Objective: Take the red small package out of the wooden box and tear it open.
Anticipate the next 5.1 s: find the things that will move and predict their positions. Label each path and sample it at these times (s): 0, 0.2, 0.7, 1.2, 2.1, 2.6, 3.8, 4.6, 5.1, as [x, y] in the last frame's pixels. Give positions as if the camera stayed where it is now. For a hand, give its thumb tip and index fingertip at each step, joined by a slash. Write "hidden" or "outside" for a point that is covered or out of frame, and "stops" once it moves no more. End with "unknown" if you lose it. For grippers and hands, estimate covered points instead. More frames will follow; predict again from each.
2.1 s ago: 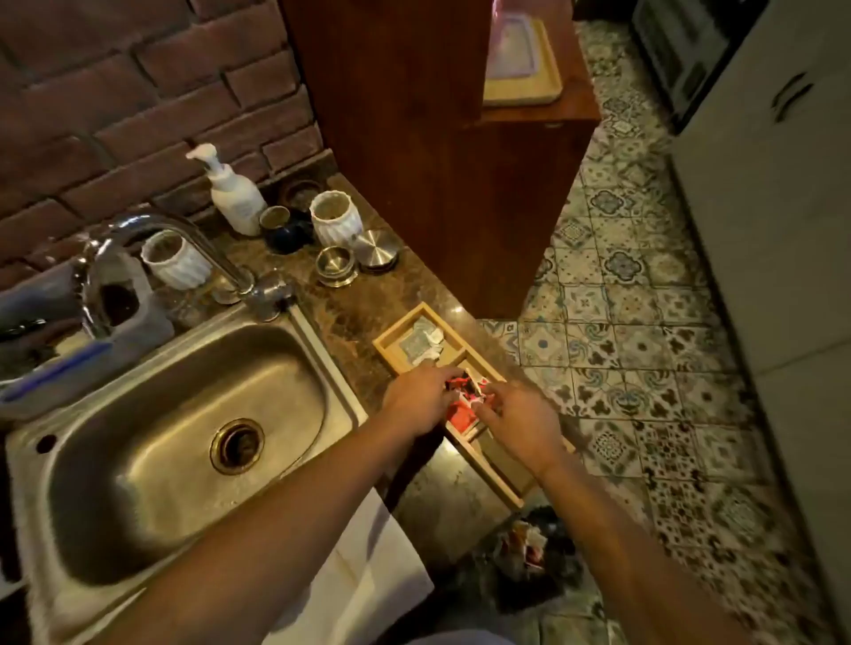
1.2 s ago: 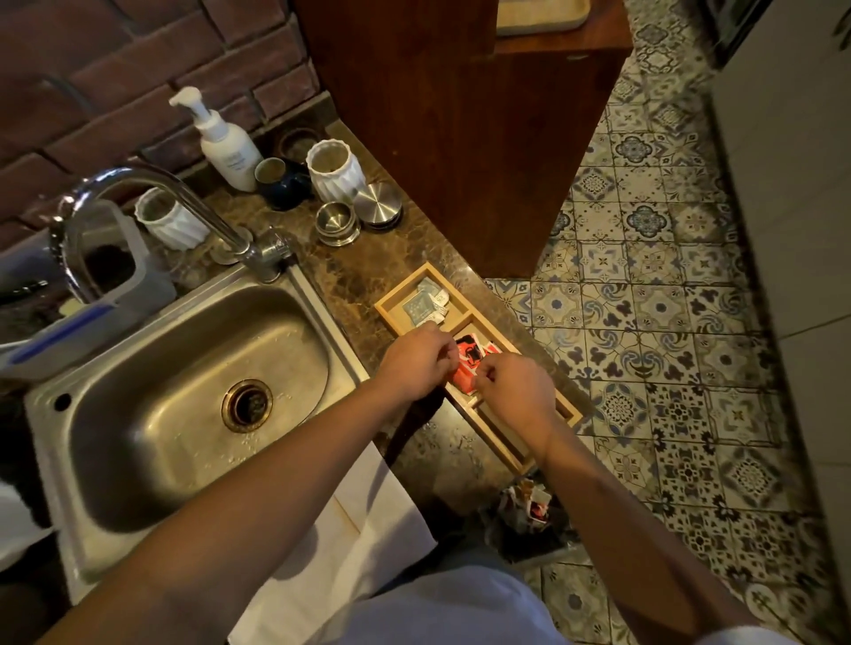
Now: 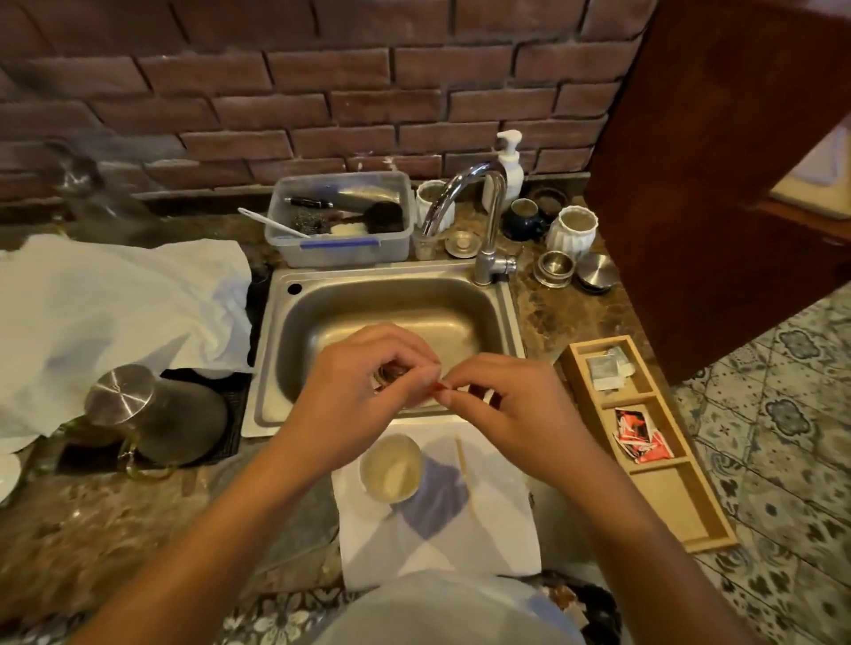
small red packet: [437, 388] [384, 409] [344, 412] [325, 397] [340, 386] [341, 398] [331, 426] [327, 404] [328, 406]
left hand: [433, 370]/[436, 376] [385, 375]/[386, 378] [331, 389]/[336, 390] [324, 364]/[341, 378] [340, 371]/[347, 371] [343, 376]/[354, 382] [336, 392]/[342, 411] [330, 369]/[342, 382] [328, 380]/[350, 383]
right hand: [440, 390]/[432, 383] [405, 388]/[398, 387] [363, 397]/[358, 398] [357, 366]/[323, 352] [360, 371]/[362, 377] [360, 382]/[364, 389] [343, 396]/[343, 403] [342, 374]/[341, 373] [346, 377]/[344, 380]

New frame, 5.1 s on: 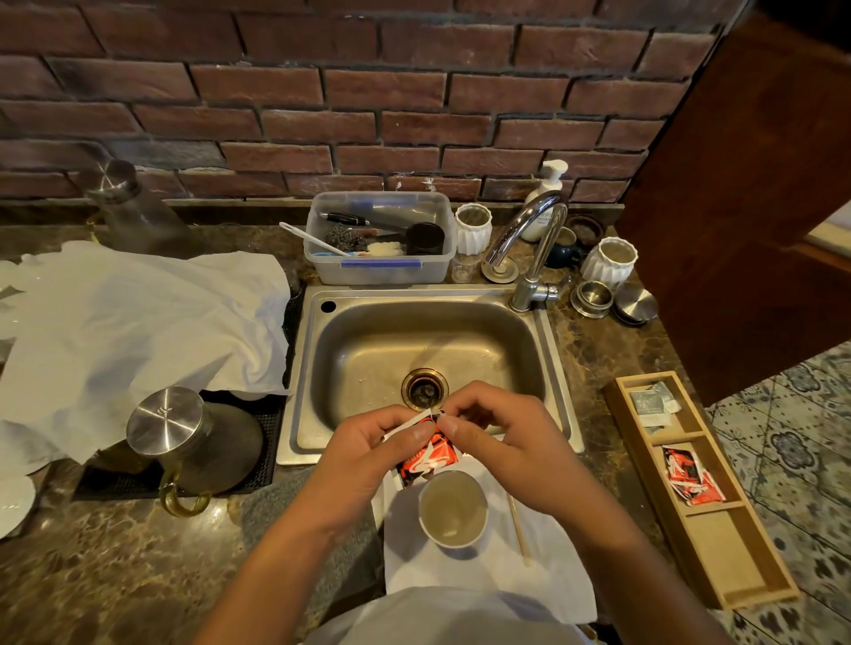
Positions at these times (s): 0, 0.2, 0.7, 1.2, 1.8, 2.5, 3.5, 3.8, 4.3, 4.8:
small red packet: [424, 451] [426, 455] [421, 446] [424, 430] [404, 428] [409, 411] [406, 410] [405, 406] [403, 404] [399, 411]
left hand: [431, 424]/[443, 425] [433, 427]/[444, 431] [437, 420]/[439, 436] [426, 407]/[438, 414] [423, 419]/[428, 434] [426, 412]/[432, 435] [421, 409]/[430, 436] [420, 413]/[413, 451] [420, 415]/[411, 433] [420, 420]/[415, 444]
right hand: [442, 419]/[439, 422] [440, 433]/[447, 441] [435, 421]/[435, 435] [443, 421]/[447, 429] [427, 434]/[433, 444] [433, 426]/[432, 424] [429, 426]/[426, 429] [425, 427]/[417, 429] [420, 417]/[432, 426] [420, 424]/[423, 432]

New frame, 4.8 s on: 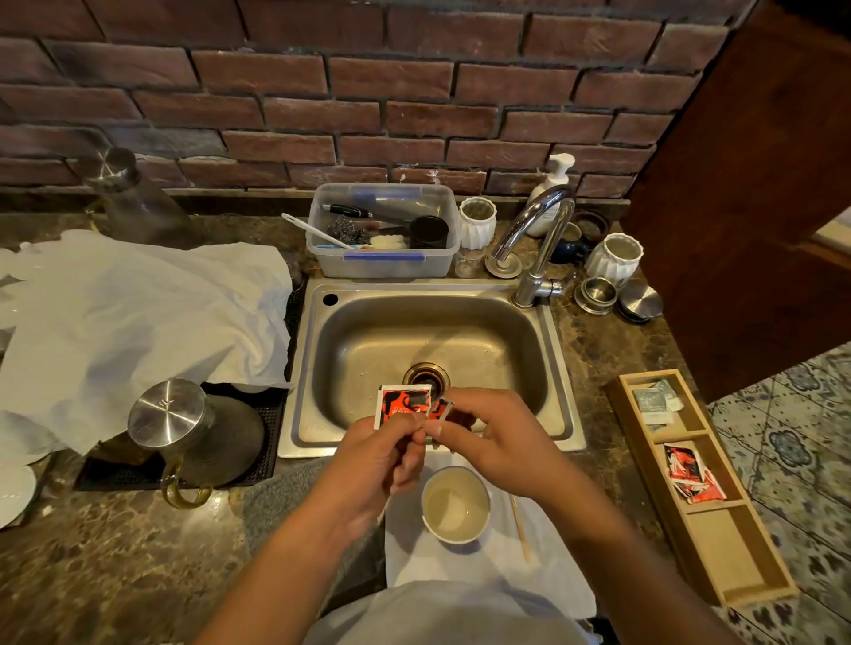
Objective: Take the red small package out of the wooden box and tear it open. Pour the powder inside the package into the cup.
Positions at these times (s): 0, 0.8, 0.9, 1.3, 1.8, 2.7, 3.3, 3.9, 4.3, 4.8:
small red packet: [404, 407] [398, 441] [404, 445] [413, 431] [439, 419] [437, 417] [455, 448] [454, 460] [462, 480] [456, 535]
torn red packet strip: [443, 411] [463, 479] [468, 478] [496, 455] [590, 482] [607, 494] [618, 503] stops
left hand: [425, 416]/[420, 440] [426, 452]/[418, 475] [430, 454]/[425, 477] [435, 435]/[432, 459] [459, 425]/[457, 448] [457, 423]/[452, 447] [467, 458]/[453, 494] [445, 452]/[466, 506] [452, 484]/[457, 500] [445, 519]/[441, 561]
right hand: [426, 420]/[428, 428] [453, 493]/[473, 513] [455, 491]/[474, 513] [484, 469]/[488, 481] [588, 495]/[578, 512] [585, 486]/[584, 516] [469, 439]/[446, 419] [477, 453]/[470, 448] [482, 485]/[489, 492] [458, 529]/[462, 552]

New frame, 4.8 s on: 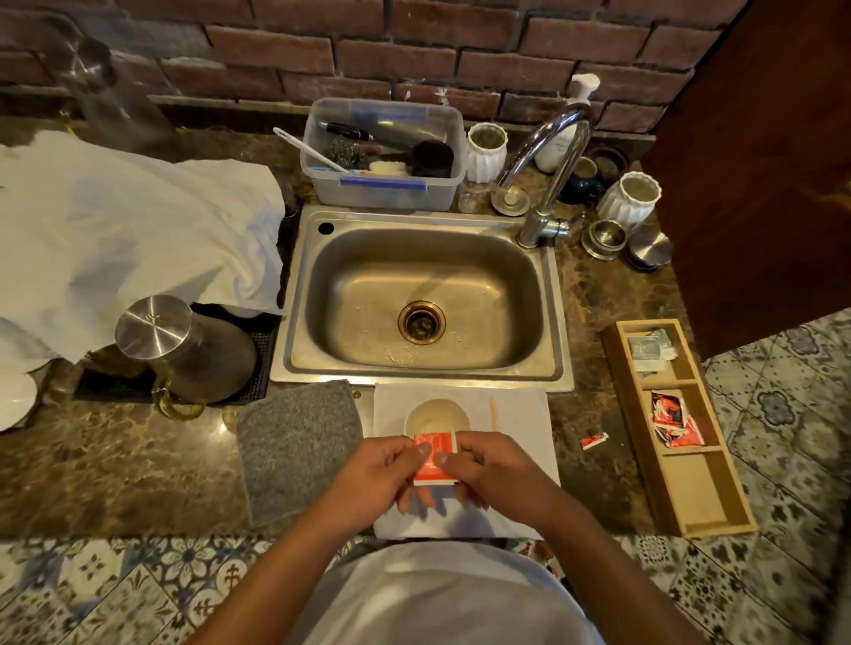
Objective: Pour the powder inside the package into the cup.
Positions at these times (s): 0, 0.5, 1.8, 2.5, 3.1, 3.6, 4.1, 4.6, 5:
left hand: [426, 442]/[420, 479] [431, 449]/[433, 492] [432, 443]/[433, 482] [432, 442]/[438, 476] [435, 443]/[444, 477] [432, 444]/[438, 478] stops
right hand: [438, 452]/[440, 472] [440, 455]/[442, 476] [446, 442]/[454, 473] [451, 437]/[459, 469] [456, 436]/[458, 463] [447, 443]/[464, 471] [446, 444]/[462, 469] [448, 441]/[462, 469] [451, 438]/[466, 470]

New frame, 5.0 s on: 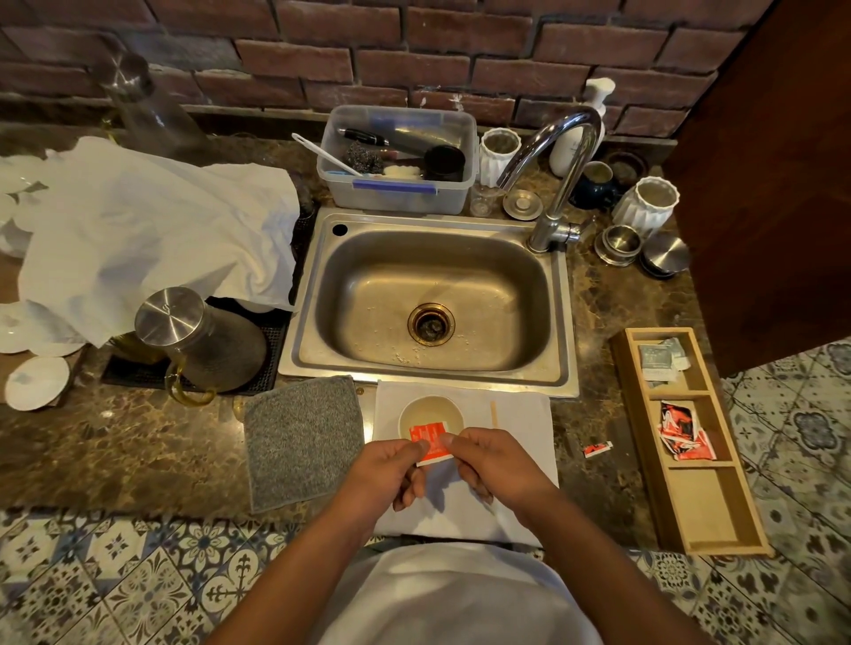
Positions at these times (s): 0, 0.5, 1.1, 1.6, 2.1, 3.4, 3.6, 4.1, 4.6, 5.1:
small red packet: [431, 443] [430, 444] [432, 444] [430, 443] [433, 442] [425, 450] [429, 447] [430, 442] [436, 439] [531, 447]
left hand: [426, 444]/[423, 474] [426, 444]/[423, 471] [430, 441]/[430, 470] [426, 442]/[426, 472] [427, 442]/[427, 474] [414, 438]/[421, 458] [419, 441]/[421, 465] [418, 437]/[422, 465] [423, 439]/[420, 471] [516, 443]/[506, 474]
right hand: [442, 435]/[455, 467] [452, 455]/[453, 461] [449, 448]/[450, 467] [439, 437]/[449, 466] [440, 453]/[445, 455] [439, 445]/[446, 475] [439, 442]/[450, 471] [442, 430]/[450, 465] [449, 432]/[453, 462] [536, 453]/[547, 483]

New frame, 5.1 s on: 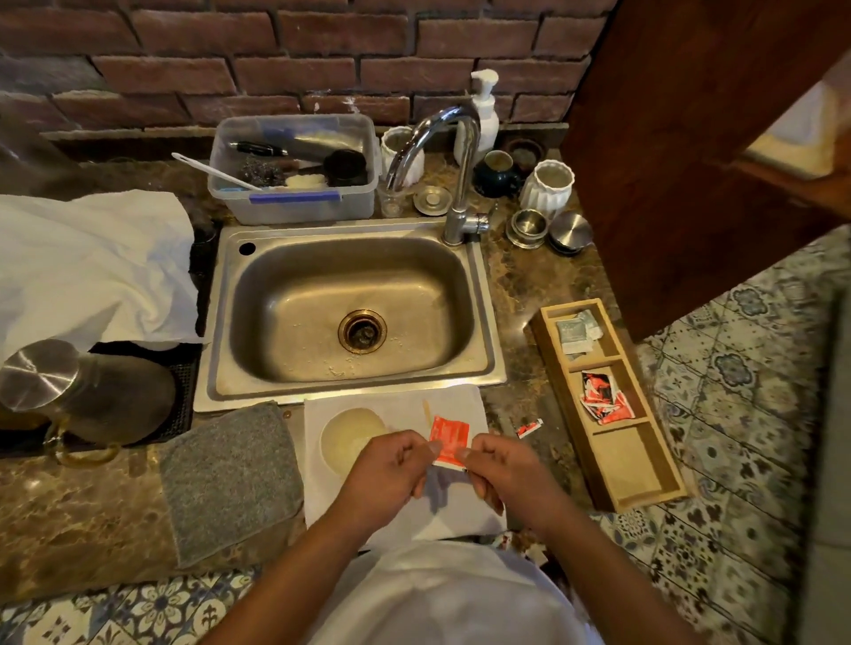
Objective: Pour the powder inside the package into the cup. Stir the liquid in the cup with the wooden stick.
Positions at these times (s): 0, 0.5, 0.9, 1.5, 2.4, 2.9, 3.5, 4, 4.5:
small red packet: [449, 443] [533, 454] [523, 467] [526, 469] [510, 471] stops
wooden stir stick: [428, 414] [428, 414] [428, 414] [428, 414] [428, 414] [430, 427] [429, 402] [359, 386] [377, 444]
left hand: [438, 441]/[431, 474] [518, 451]/[512, 469] [505, 457]/[495, 469] [525, 455]/[493, 459] [323, 425]/[317, 433] [321, 426]/[315, 456] [322, 428]/[324, 461] [323, 428]/[322, 462] [323, 428]/[325, 455]
right hand: [458, 448]/[470, 476] [537, 466]/[539, 489] [533, 473]/[533, 498] [528, 461]/[529, 493] [431, 455]/[444, 440] [423, 458]/[435, 454] [434, 425]/[428, 406] [368, 403]/[360, 388] [401, 422]/[388, 428]

